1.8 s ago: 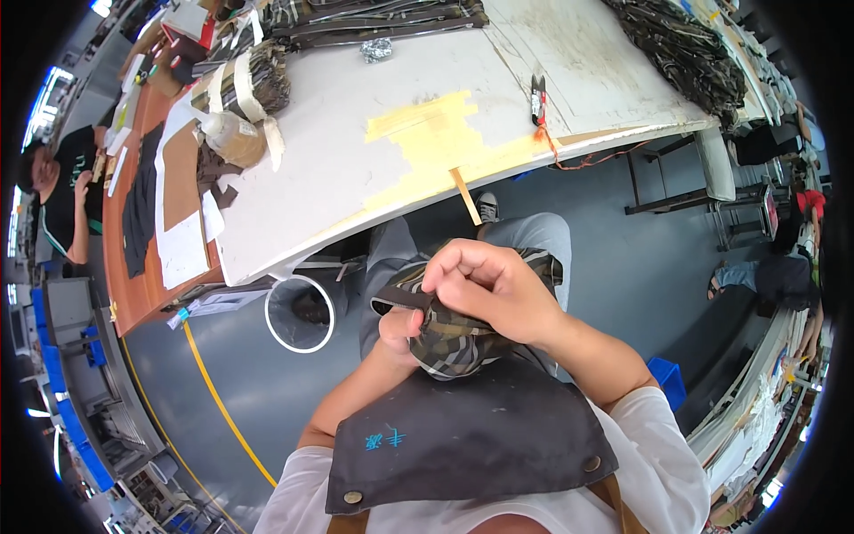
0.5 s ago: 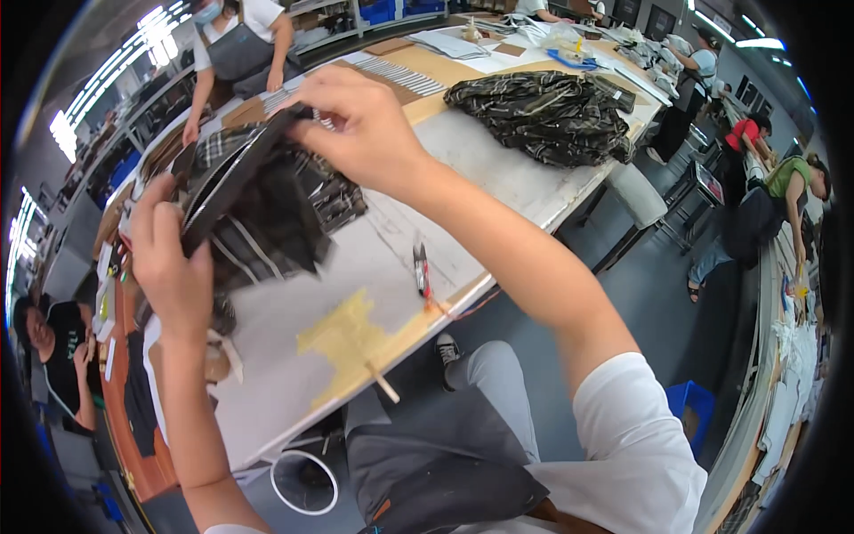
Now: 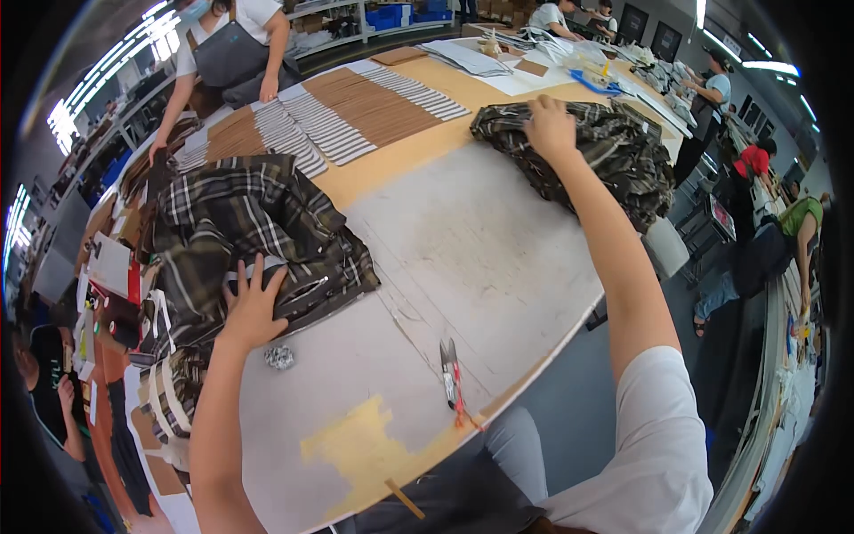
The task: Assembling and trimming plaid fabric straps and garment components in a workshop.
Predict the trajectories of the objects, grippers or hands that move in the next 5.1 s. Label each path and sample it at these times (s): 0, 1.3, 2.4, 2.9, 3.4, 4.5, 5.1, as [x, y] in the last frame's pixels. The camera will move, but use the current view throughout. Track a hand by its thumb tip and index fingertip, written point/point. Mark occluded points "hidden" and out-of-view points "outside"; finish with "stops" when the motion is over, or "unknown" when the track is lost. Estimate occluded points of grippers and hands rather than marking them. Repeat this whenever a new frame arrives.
plaid fabric piece with brown trim: [567, 147] [562, 175] [503, 532] outside outside [445, 520] [452, 524]
left hand: [278, 323]/[278, 267] [366, 420]/[372, 404] outside outside outside outside [418, 533]/[407, 527]
right hand: [527, 124]/[532, 107] [577, 236]/[578, 197] outside outside outside/[517, 516] outside outside

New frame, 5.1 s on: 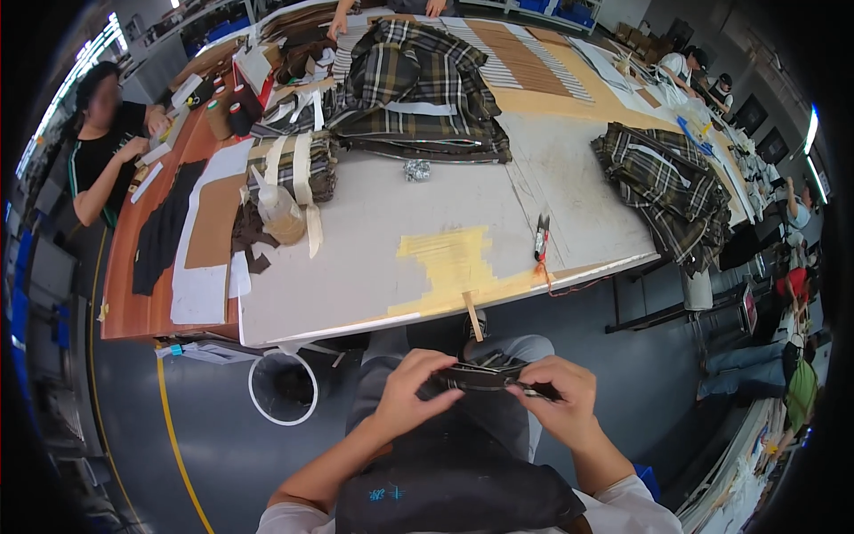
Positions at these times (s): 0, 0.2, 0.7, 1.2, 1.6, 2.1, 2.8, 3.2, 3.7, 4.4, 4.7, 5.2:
plaid fabric piece with brown trim: [486, 378] [487, 385] [465, 384] [475, 400] [466, 384] [466, 385] [469, 380] [474, 378] [474, 377] [468, 380] [472, 375] [466, 390]
left hand: [448, 382]/[446, 366] [480, 394]/[471, 384] [475, 405]/[482, 381] [474, 417]/[491, 401] [467, 382]/[478, 375] [464, 366]/[478, 365] [465, 352]/[479, 354] [468, 347]/[479, 351] [470, 344]/[479, 348] [464, 350]/[475, 352] [466, 348]/[477, 350] [469, 383]/[481, 378]
right hand: [512, 390]/[527, 380] [498, 395]/[512, 386] [503, 385]/[513, 374] [503, 396]/[500, 385] [494, 377]/[496, 365] [493, 362]/[496, 360] [490, 357]/[493, 358] [494, 354]/[496, 358] [494, 352]/[498, 356] [491, 350]/[495, 355] [494, 346]/[498, 351] [494, 376]/[496, 374]

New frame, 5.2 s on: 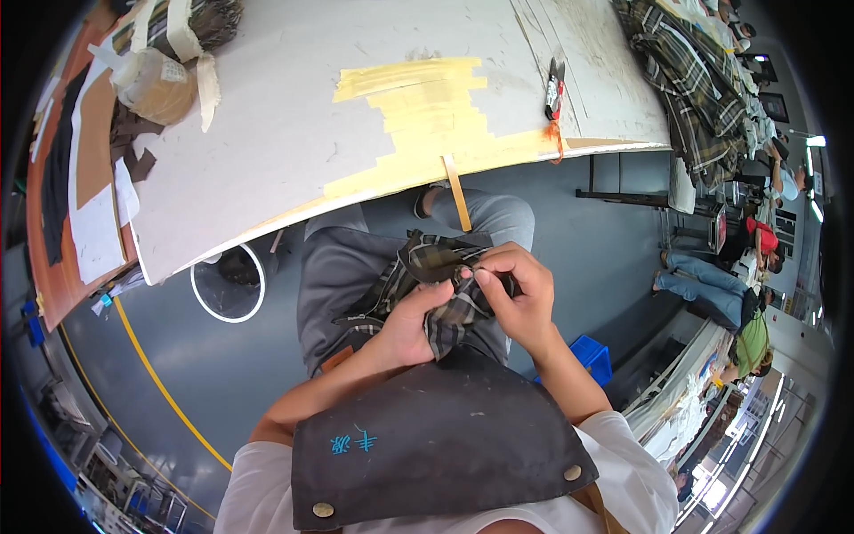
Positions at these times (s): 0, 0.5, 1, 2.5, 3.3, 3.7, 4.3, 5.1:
plaid fabric piece with brown trim: [443, 287] [444, 277] [446, 273] [450, 248] [464, 254] [468, 261] [470, 260] [463, 249]
left hand: [447, 277]/[463, 269] [445, 245]/[460, 248] [443, 232]/[453, 237] [436, 210]/[426, 202] [456, 227]/[443, 217] [455, 222]/[448, 214] [455, 221]/[453, 218] [449, 236]/[442, 230]
right hand: [480, 269]/[483, 267] [476, 249]/[480, 252] [477, 236]/[479, 241] [461, 216]/[465, 205] [466, 217]/[464, 217] [468, 216]/[464, 219] [466, 219]/[464, 221] [473, 235]/[477, 225]

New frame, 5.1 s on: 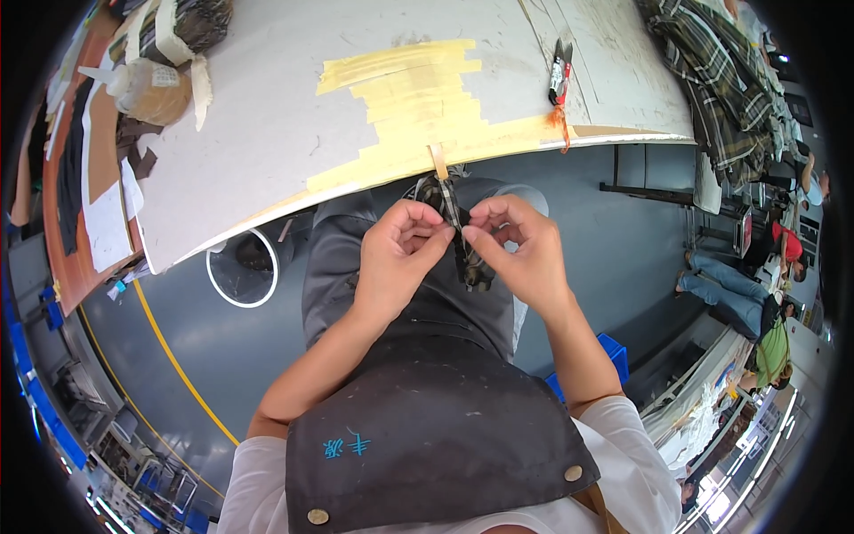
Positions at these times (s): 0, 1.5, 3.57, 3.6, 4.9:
plaid fabric piece with brown trim: [460, 243] [454, 241] [462, 240] [462, 240] [444, 223]
left hand: [446, 230]/[440, 223] [448, 241]/[451, 239] [437, 202]/[430, 202] [437, 202]/[430, 202] [432, 198]/[420, 191]
right hand: [471, 229]/[476, 218] [467, 238]/[466, 231] [453, 196]/[460, 192] [452, 195]/[459, 191] [454, 175]/[454, 182]

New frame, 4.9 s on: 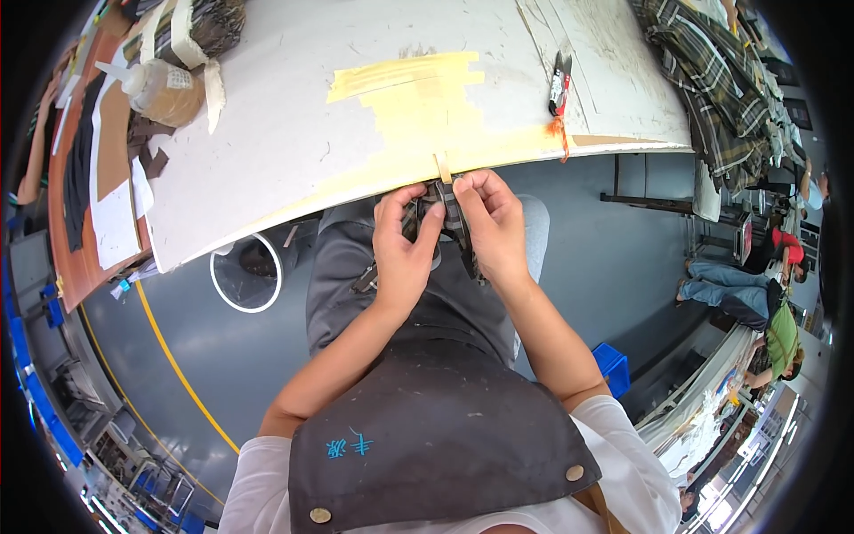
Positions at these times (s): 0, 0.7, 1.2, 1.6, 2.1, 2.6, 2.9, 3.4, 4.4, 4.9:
plaid fabric piece with brown trim: [447, 230] [445, 231] [447, 226] [448, 251] [453, 320] [435, 342] [441, 349] [456, 368] [462, 380] [465, 401]
left hand: [435, 205]/[424, 199] [436, 186]/[448, 195] [434, 180]/[441, 193] [429, 227]/[434, 227] [422, 368]/[462, 319] [396, 401]/[456, 348] [410, 352]/[438, 342] [422, 343]/[448, 307] [431, 345]/[455, 321] [418, 357]/[432, 367]
right hand: [458, 183]/[457, 190] [459, 191]/[457, 199] [453, 179]/[451, 187] [458, 265]/[463, 241] [497, 341]/[494, 330] [493, 344]/[489, 336] [465, 360]/[464, 337] [440, 389]/[427, 351] [454, 395]/[433, 365] [496, 412]/[457, 373]

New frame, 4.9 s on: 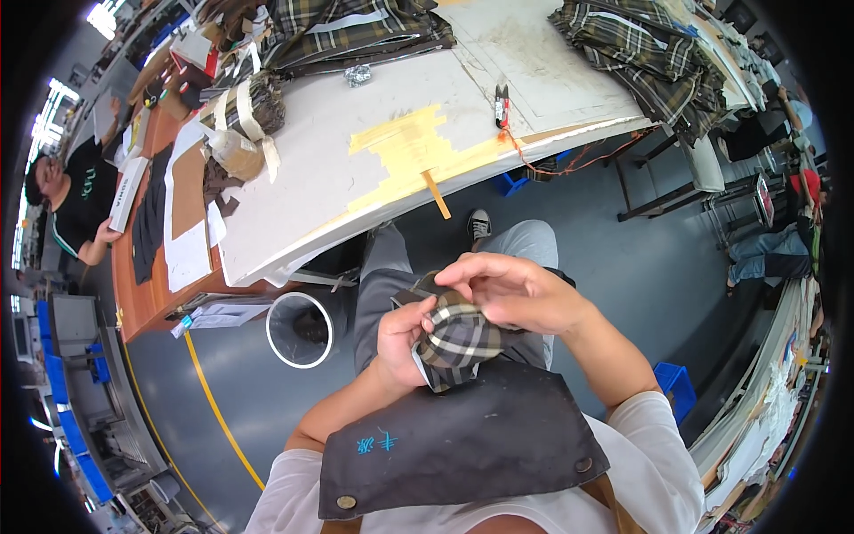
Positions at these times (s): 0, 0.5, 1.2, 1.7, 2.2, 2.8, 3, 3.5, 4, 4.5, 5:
plaid fabric piece with brown trim: [460, 331] [565, 287] [490, 282] [469, 289] [458, 281] [461, 268] [459, 267] [460, 264] [461, 264] [455, 258] [464, 264]
left hand: [419, 299]/[431, 308] [493, 351]/[476, 333] [479, 307]/[482, 307] [461, 297]/[479, 286] [442, 289]/[471, 272] [447, 259]/[465, 256] [444, 251]/[466, 249] [441, 246]/[461, 246] [443, 237]/[458, 237] [446, 235]/[454, 232] [449, 226]/[447, 238]
right hand: [484, 327]/[445, 298] [631, 240]/[626, 212] [542, 290]/[532, 270] [507, 292]/[490, 277] [484, 270]/[480, 256] [473, 257]/[476, 252] [472, 253]/[477, 249] [470, 247]/[476, 246] [471, 239]/[475, 240] [467, 231]/[472, 221] [469, 254]/[479, 256]

